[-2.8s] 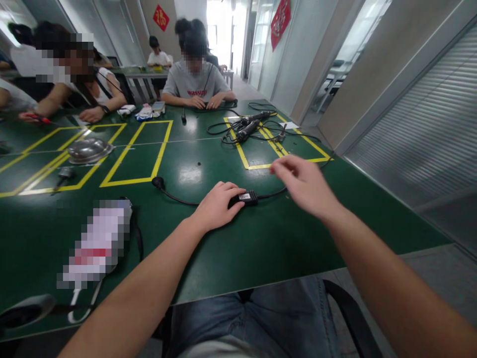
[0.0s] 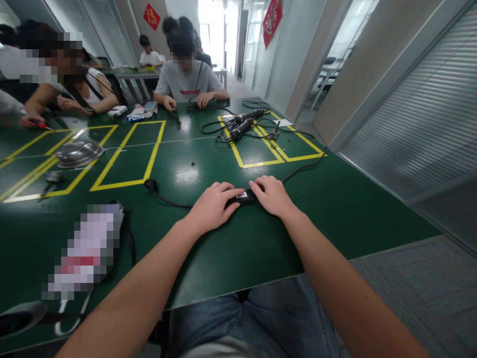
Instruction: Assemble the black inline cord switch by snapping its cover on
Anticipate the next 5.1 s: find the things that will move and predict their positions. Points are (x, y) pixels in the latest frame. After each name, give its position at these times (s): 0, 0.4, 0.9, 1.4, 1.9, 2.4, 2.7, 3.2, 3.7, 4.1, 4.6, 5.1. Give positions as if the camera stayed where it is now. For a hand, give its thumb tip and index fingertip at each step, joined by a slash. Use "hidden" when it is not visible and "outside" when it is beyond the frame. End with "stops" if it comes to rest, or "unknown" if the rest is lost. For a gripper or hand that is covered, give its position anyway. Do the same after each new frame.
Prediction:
black switch cover with white label: (241, 196) (239, 193) (239, 197) (236, 189) (221, 184) (217, 184) (217, 184) (217, 184) (217, 184) (217, 184) (220, 183) (229, 183)
left hand: (237, 203)/(244, 193) (234, 201)/(241, 191) (234, 205)/(241, 195) (229, 196)/(232, 185) (225, 192)/(220, 198) (231, 198)/(223, 199) (231, 196)/(223, 198) (232, 199)/(224, 200) (227, 193)/(223, 199) (227, 196)/(223, 202) (228, 197)/(226, 193) (225, 191)/(229, 180)

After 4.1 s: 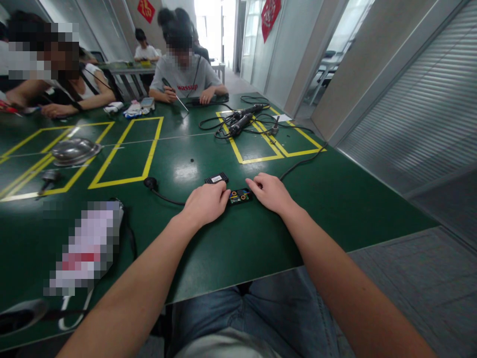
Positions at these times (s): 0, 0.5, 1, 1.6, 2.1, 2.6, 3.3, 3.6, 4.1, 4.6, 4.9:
black switch cover with white label: (216, 180) (219, 179) (228, 179) (238, 193) (239, 194) (217, 181) (216, 181) (216, 181) (217, 182) (239, 193) (240, 194)
left hand: (227, 192)/(222, 198) (227, 192)/(225, 189) (225, 187)/(228, 176) (235, 202)/(241, 190) (236, 202)/(240, 190) (216, 186)/(214, 185) (231, 192)/(221, 202) (226, 191)/(221, 202) (220, 187)/(219, 179) (238, 202)/(242, 192) (237, 203)/(242, 192)

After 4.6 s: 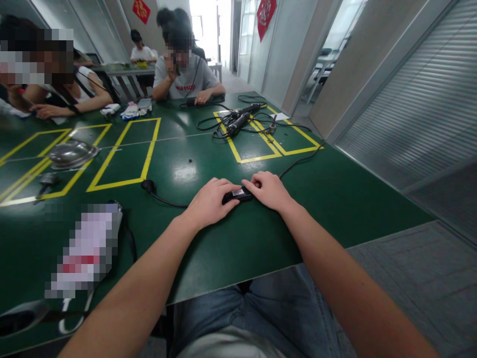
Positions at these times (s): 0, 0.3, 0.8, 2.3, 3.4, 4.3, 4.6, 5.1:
black switch cover with white label: (238, 193) (238, 193) (238, 194) (215, 182) (217, 181) (240, 192) (240, 192) (219, 178)
left hand: (237, 202)/(241, 191) (236, 203)/(241, 191) (236, 202)/(241, 189) (225, 197)/(221, 203) (227, 196)/(220, 204) (236, 200)/(241, 187) (236, 201)/(241, 188) (218, 184)/(214, 179)
right hand: (241, 181)/(252, 192) (240, 182)/(251, 192) (241, 181)/(252, 192) (241, 185)/(254, 195) (239, 184)/(252, 193) (249, 175)/(247, 181) (244, 176)/(247, 183) (249, 176)/(249, 184)

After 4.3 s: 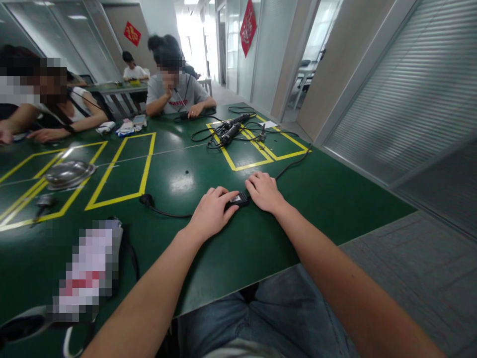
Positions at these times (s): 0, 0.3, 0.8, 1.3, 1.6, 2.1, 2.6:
black switch cover with white label: (237, 199) (238, 199) (216, 187) (211, 189) stops
left hand: (234, 207)/(238, 194) (234, 208)/(238, 195) (216, 193)/(212, 188) (222, 198)/(218, 207) (222, 195)/(219, 204) (224, 197)/(219, 210) (224, 199)/(218, 211)
right hand: (244, 182)/(244, 188) (240, 183)/(244, 190) (245, 183)/(245, 190) (245, 186)/(249, 197) stops

